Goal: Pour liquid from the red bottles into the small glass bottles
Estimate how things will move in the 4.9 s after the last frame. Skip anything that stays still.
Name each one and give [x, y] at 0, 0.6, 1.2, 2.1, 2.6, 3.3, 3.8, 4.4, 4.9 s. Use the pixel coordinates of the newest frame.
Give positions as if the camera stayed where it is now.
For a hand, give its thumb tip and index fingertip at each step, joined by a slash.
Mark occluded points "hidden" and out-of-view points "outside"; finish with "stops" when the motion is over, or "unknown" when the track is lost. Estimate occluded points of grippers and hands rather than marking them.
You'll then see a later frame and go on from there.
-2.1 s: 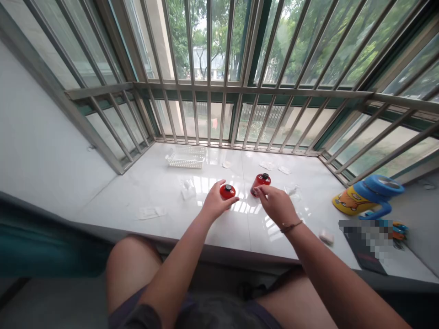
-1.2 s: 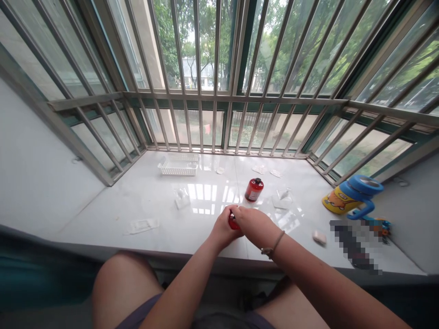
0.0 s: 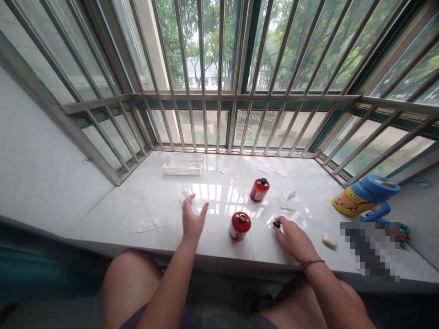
red plastic bottle: [239, 227] [239, 225] [252, 231] stops
small square glass bottle: [187, 196] [211, 205] [224, 219] [229, 224] stops
small white bottle cap: [185, 192] [211, 196] [225, 212] [231, 218] [227, 220] [228, 207] [220, 205] hidden hidden
left hand: [206, 207]/[195, 197] [212, 199]/[211, 193] [231, 217]/[224, 205] [238, 232]/[232, 217] [237, 229]/[228, 214] [231, 213]/[230, 209] [223, 210]/[222, 205] [155, 223]/[156, 217] [177, 218]/[178, 206]
right hand: [276, 227]/[276, 226] [237, 228]/[241, 208] [245, 230]/[253, 217] stops

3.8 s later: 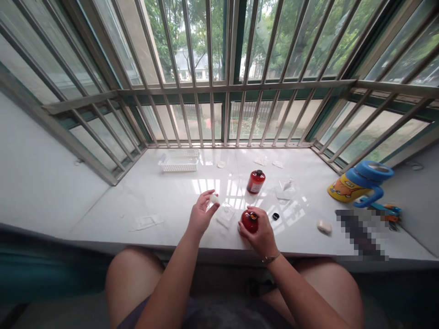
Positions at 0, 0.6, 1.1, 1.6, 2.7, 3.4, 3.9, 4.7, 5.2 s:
small square glass bottle: [225, 217] [225, 217] [225, 217] [225, 217] [221, 225] [221, 226] [220, 226] [229, 233] [230, 235]
small white bottle cap: [214, 198] hidden hidden [158, 220] stops
left hand: [217, 203]/[218, 199] [153, 220]/[153, 214] [174, 213]/[174, 202] [232, 231]/[230, 207] [225, 234]/[217, 213] [224, 235]/[217, 217] [224, 236]/[216, 217] [235, 246]/[227, 218] [237, 248]/[228, 220]
right hand: [242, 222]/[249, 211] [241, 223]/[249, 211] [241, 223]/[250, 210] [250, 236]/[254, 211] [239, 243]/[250, 215] [254, 227]/[262, 208] [243, 227]/[254, 209] [262, 226]/[253, 210] [261, 224]/[248, 210]

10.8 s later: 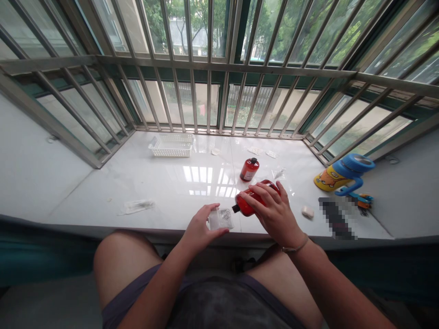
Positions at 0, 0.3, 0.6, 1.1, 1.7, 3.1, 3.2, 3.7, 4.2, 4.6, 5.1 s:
right hand: [256, 203]/[242, 195] [257, 203]/[241, 195] [257, 203]/[242, 195] [256, 203]/[241, 195] [256, 202]/[241, 195] [257, 202]/[238, 196] [257, 202]/[238, 196] [255, 202]/[236, 198] [252, 202]/[234, 199] stops

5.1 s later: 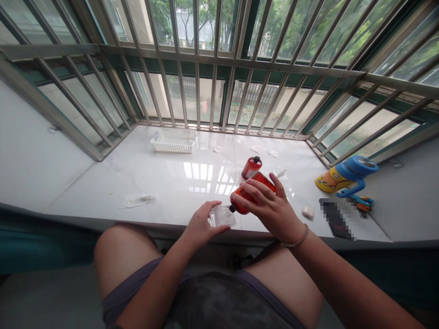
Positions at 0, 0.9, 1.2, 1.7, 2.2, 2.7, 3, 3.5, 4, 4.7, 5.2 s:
red plastic bottle: [251, 194] [250, 197] [249, 201] [234, 206] [232, 206] [232, 206] [239, 204] stops
black bottle cap: hidden hidden hidden [267, 201] [267, 201] [262, 201] [253, 201] [243, 200] stops
small square glass bottle: [223, 216] [221, 215] [220, 215] [206, 203] [201, 200] stops
left hand: [228, 228]/[222, 204] [227, 227]/[221, 204] [226, 226]/[219, 203] [211, 209]/[203, 194] [203, 208]/[197, 190] [241, 226]/[228, 186] [248, 214]/[236, 183] [247, 215]/[236, 185] stops
right hand: [251, 200]/[235, 197] [253, 201]/[239, 191] [246, 209]/[251, 189] [226, 215]/[236, 195] [262, 201]/[265, 192] [260, 203]/[257, 198] [252, 205]/[245, 195] [246, 204]/[239, 192] [249, 205]/[248, 190] [248, 205]/[249, 190] [245, 207]/[242, 191]

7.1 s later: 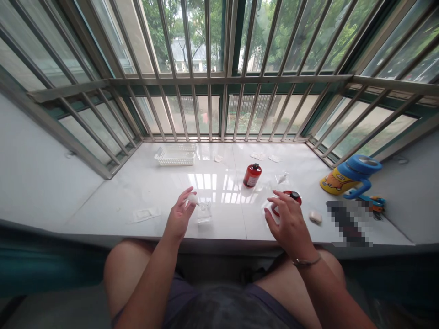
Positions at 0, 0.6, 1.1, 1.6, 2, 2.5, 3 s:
small square glass bottle: [203, 213] [203, 213] [203, 213] [203, 211] [226, 220] [230, 221] [231, 221]
small white bottle cap: [193, 198] [196, 198] [196, 199] [202, 206] [226, 216] [231, 216] [232, 216]
left hand: [195, 203]/[196, 195] [198, 203]/[199, 198] [198, 205]/[199, 197] [209, 216]/[199, 197] [231, 226]/[223, 205] [235, 229]/[227, 206] [238, 230]/[227, 206]
right hand: [269, 210]/[268, 200] [262, 214]/[260, 205] [255, 219]/[252, 210] [248, 224]/[244, 215] [230, 224]/[229, 210] [238, 226]/[242, 210] [243, 230]/[247, 207]

